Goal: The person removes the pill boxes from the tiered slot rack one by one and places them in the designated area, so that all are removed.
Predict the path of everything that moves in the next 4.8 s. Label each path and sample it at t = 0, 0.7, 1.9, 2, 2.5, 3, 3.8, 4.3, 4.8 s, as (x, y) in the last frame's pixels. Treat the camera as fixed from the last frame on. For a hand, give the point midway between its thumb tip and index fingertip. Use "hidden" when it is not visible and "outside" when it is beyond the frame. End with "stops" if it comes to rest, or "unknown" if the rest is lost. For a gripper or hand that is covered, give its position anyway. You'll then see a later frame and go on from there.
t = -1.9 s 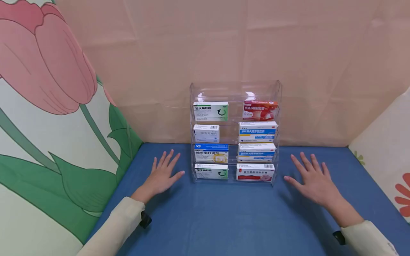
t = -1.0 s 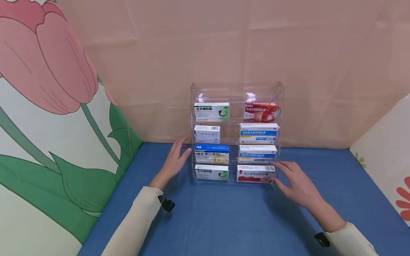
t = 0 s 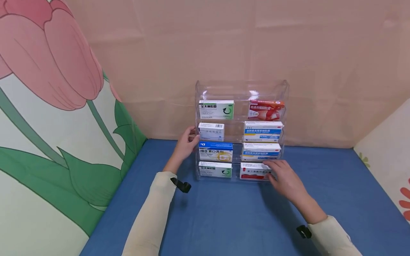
red and white pill box: (258, 171) (257, 174) (250, 178) (248, 178) (240, 186) (230, 196) (216, 197) stops
right hand: (262, 170) (263, 171) (258, 173) (257, 174) (248, 179) (236, 186) (223, 188) (227, 185) (228, 172)

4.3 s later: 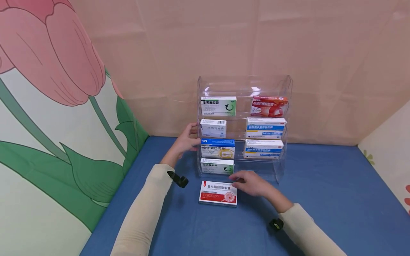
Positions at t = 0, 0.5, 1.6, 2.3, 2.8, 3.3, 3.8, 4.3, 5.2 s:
green and white pill box: (217, 166) (217, 166) (217, 167) (217, 168) (221, 166) (232, 168) (249, 174) (260, 180) (265, 195)
right hand: (228, 182) (230, 169) (224, 165) (223, 167) (227, 163) (240, 163) (258, 169) (270, 175) (273, 186)

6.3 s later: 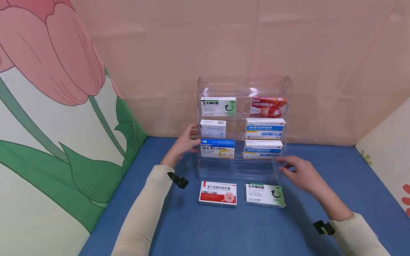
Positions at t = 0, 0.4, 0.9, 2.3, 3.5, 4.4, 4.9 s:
white pill box with blue and yellow stripes: (263, 149) (263, 149) (263, 149) (262, 146) (252, 175) (233, 199) (225, 210)
right hand: (275, 165) (275, 149) (269, 146) (270, 144) (260, 169) (241, 188) (233, 197)

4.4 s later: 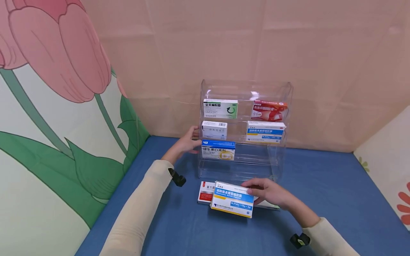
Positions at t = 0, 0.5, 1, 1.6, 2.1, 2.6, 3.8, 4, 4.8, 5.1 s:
white pill box with blue and yellow stripes: (233, 199) (224, 210) (219, 220) (217, 224) stops
right hand: (240, 189) (232, 197) (226, 206) (224, 211) (224, 213) (231, 203) (233, 152) (232, 150) (226, 147) (225, 146)

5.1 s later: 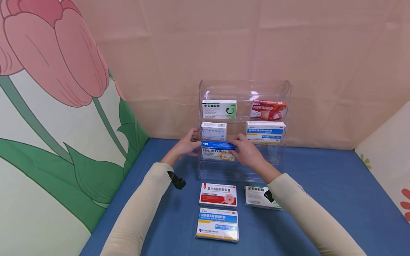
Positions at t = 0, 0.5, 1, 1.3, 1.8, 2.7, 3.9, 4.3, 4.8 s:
blue and gold vitamin D box: (219, 151) (221, 149) (225, 144) (229, 146) (235, 154) (246, 171) (263, 208) (268, 219) (267, 227)
right hand: (225, 147) (228, 145) (234, 141) (239, 143) (245, 150) (254, 165) (269, 196) (274, 207) (275, 215)

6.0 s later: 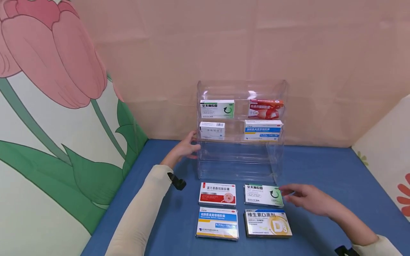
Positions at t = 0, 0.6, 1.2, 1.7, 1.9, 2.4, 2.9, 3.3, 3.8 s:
white pill box with blue and yellow stripes: (263, 131) (263, 131) (263, 130) (262, 131) (261, 129) (263, 120) (278, 126) (293, 137) (302, 156)
right hand: (278, 194) (277, 138) (267, 124) (267, 127) (266, 125) (270, 114) (285, 120) (302, 130) (309, 147)

